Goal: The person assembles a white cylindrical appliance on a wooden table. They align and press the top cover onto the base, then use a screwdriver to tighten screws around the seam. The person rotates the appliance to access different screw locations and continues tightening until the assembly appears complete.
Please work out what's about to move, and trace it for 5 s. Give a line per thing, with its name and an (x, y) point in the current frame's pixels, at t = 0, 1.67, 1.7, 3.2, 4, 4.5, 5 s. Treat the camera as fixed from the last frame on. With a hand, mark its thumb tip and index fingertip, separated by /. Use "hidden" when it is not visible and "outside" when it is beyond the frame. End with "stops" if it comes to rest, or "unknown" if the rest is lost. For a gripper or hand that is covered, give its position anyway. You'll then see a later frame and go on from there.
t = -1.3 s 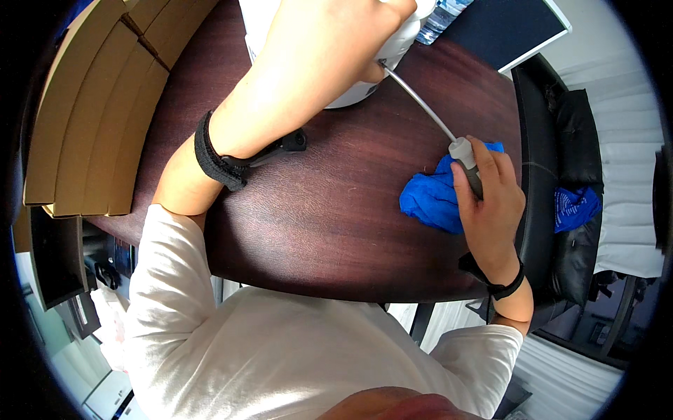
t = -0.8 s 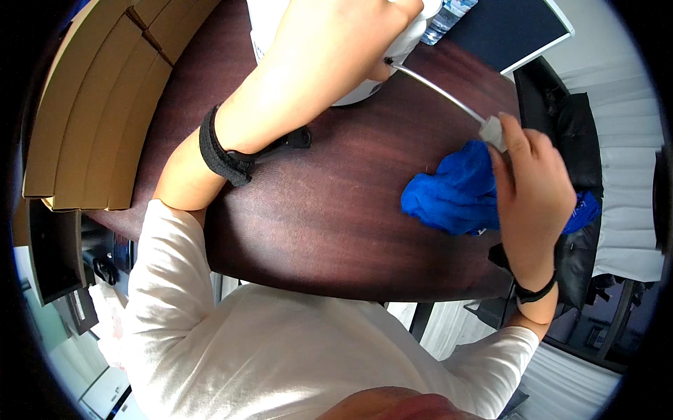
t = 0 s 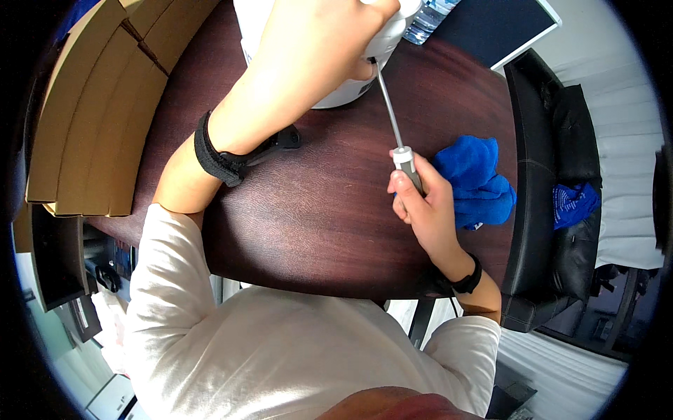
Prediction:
grey-handled screwdriver: (401, 147) (447, 146) (449, 144) (446, 131) (456, 130) (456, 124) (418, 140)
left hand: (359, 56)/(376, 3) (357, 50)/(370, 3) (356, 49)/(369, 2) (353, 46)/outside (341, 51)/outside (341, 59)/(362, 4) (340, 59)/(362, 5)
right hand: (395, 174)/(393, 161) (449, 164)/(453, 147) (448, 162)/(453, 145) (447, 147)/(453, 134) (452, 153)/(465, 130) (454, 144)/(469, 118) (412, 158)/(420, 154)

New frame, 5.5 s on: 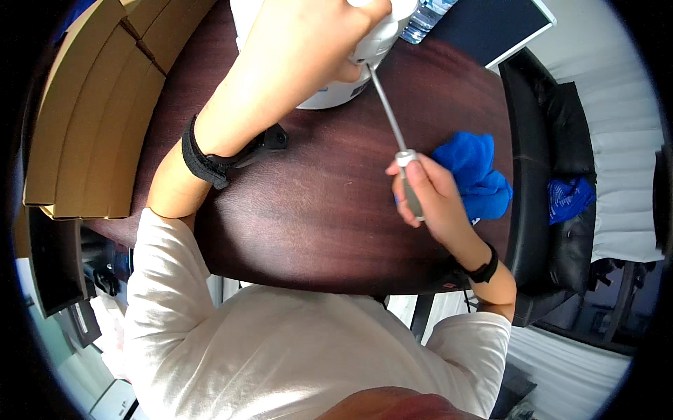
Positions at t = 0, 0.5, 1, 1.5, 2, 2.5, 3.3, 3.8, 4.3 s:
grey-handled screwdriver: (403, 150) (423, 139) (424, 133) (382, 157) (430, 136) (434, 133) (390, 151) (429, 116) (431, 109)
left hand: (343, 52)/outside (341, 52)/outside (345, 56)/(366, 1) (342, 49)/outside (344, 48)/outside (350, 58)/(369, 2) (340, 52)/outside stops
right hand: (407, 162)/(389, 174) (419, 154)/(426, 147) (417, 151)/(423, 149) (393, 161)/(363, 185) (425, 153)/(437, 144) (427, 150)/(445, 137) (400, 144)/(376, 179) (405, 100)/(422, 133) (403, 96)/(432, 122)

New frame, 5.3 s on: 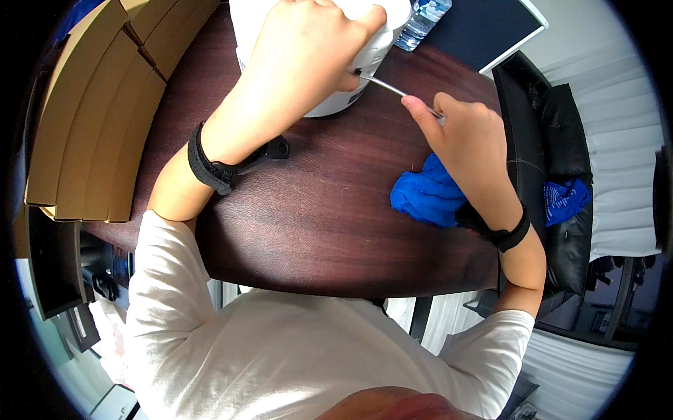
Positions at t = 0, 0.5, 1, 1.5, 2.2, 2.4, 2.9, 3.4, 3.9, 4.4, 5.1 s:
grey-handled screwdriver: (437, 115) (421, 119) (417, 132) (437, 117) (403, 144) (434, 125) (436, 110) (390, 145) (437, 107) (411, 130) (388, 144)
left hand: (336, 61)/(381, 9) (337, 61)/(382, 9) (335, 62)/(380, 11) (338, 61)/(384, 10) (335, 57)/(384, 8) (336, 59)/(381, 9) (338, 69)/(366, 10) (342, 65)/(367, 5) (341, 64)/(368, 5) (343, 64)/(374, 8) (333, 58)/(375, 5)
right hand: (405, 104)/(444, 125) (395, 106)/(425, 141) (402, 115)/(421, 159) (405, 105)/(443, 128) (392, 109)/(405, 158) (406, 108)/(431, 139) (402, 100)/(442, 124) (383, 105)/(390, 160) (407, 97)/(442, 118) (389, 100)/(408, 148) (377, 98)/(387, 157)

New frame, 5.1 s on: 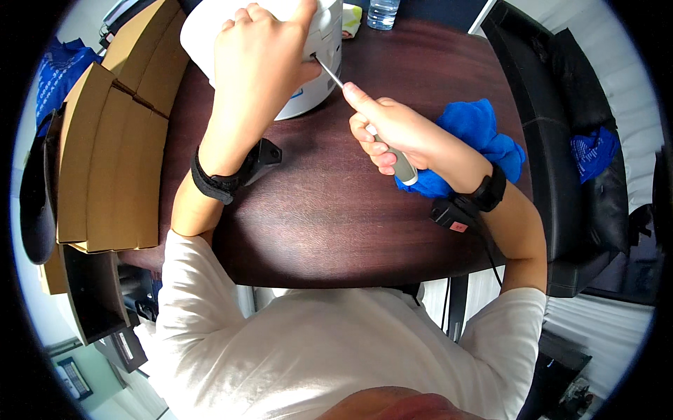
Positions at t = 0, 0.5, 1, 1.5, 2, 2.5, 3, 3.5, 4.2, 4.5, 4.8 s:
grey-handled screwdriver: (369, 125) (392, 103) (401, 82) (408, 68) (398, 73) (392, 90) (384, 106) (373, 120) (365, 123) (360, 125) (359, 127)
right hand: (345, 83)/(373, 137) (352, 78)/(389, 120) (360, 76)/(407, 93) (369, 72)/(414, 71) (360, 71)/(397, 75) (355, 78)/(395, 101) (352, 74)/(397, 120) (347, 79)/(384, 131) (344, 78)/(376, 134) (341, 79)/(371, 135) (339, 81)/(365, 138)

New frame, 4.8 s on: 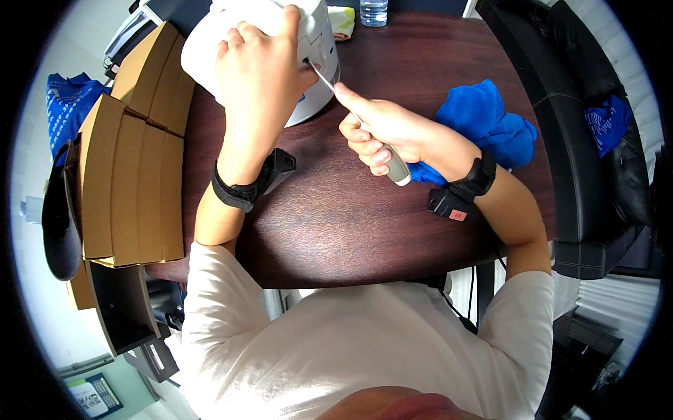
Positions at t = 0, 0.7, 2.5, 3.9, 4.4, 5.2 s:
grey-handled screwdriver: (362, 124) (427, 71) (443, 61) (367, 22) (315, 18) (314, 27)
white rice cooker: (266, 51) (266, 56) (255, 66) (268, 81) (264, 87) (269, 83)
left hand: (305, 65)/(297, 8) (289, 68)/(291, 15) (251, 29)/(208, 11) (306, 92)/(269, 38) (308, 97)/(282, 40) (310, 104)/(280, 49)
right hand: (337, 82)/(369, 134) (416, 28)/(429, 88) (439, 15)/(439, 82) outside/(355, 37) (253, 2)/(285, 13) (263, 40)/(293, 34)

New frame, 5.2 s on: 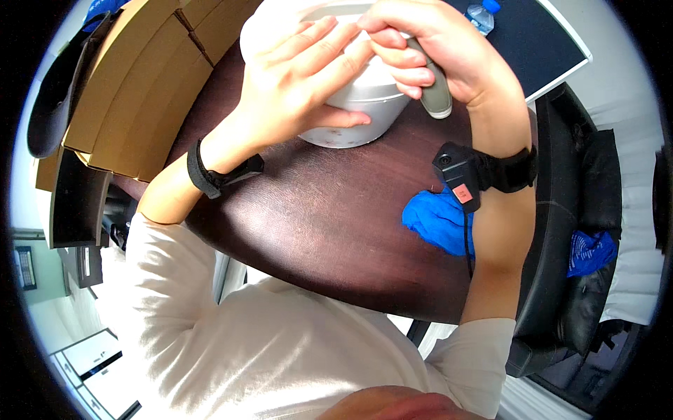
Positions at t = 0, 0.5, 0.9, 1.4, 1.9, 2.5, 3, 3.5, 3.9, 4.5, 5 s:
grey-handled screwdriver: (412, 47) (547, 63) (501, 71) (514, 68) (522, 70) (524, 72) (531, 72) (510, 30) (409, 7) outside (467, 119)
white rice cooker: (331, 65) (337, 47) (335, 50) (336, 51) (332, 47) (333, 55) (367, 60) (345, 51) (335, 47) (332, 45) (326, 57)
left hand: (357, 107)/(365, 43) (295, 85)/(310, 17) outside outside outside (393, 24)/outside (366, 79)/outside (351, 86)/(359, 27) (371, 94)/(369, 42) (362, 86)/(367, 28) (320, 84)/(316, 4)
right hand: (359, 27)/(389, 41) (537, 32)/(546, 71) (495, 50)/(499, 68) (507, 46)/(510, 65) (514, 48)/(516, 67) (520, 50)/(526, 72) (525, 48)/(528, 71) outside/(500, 34) outside outside (455, 109)/(453, 114)

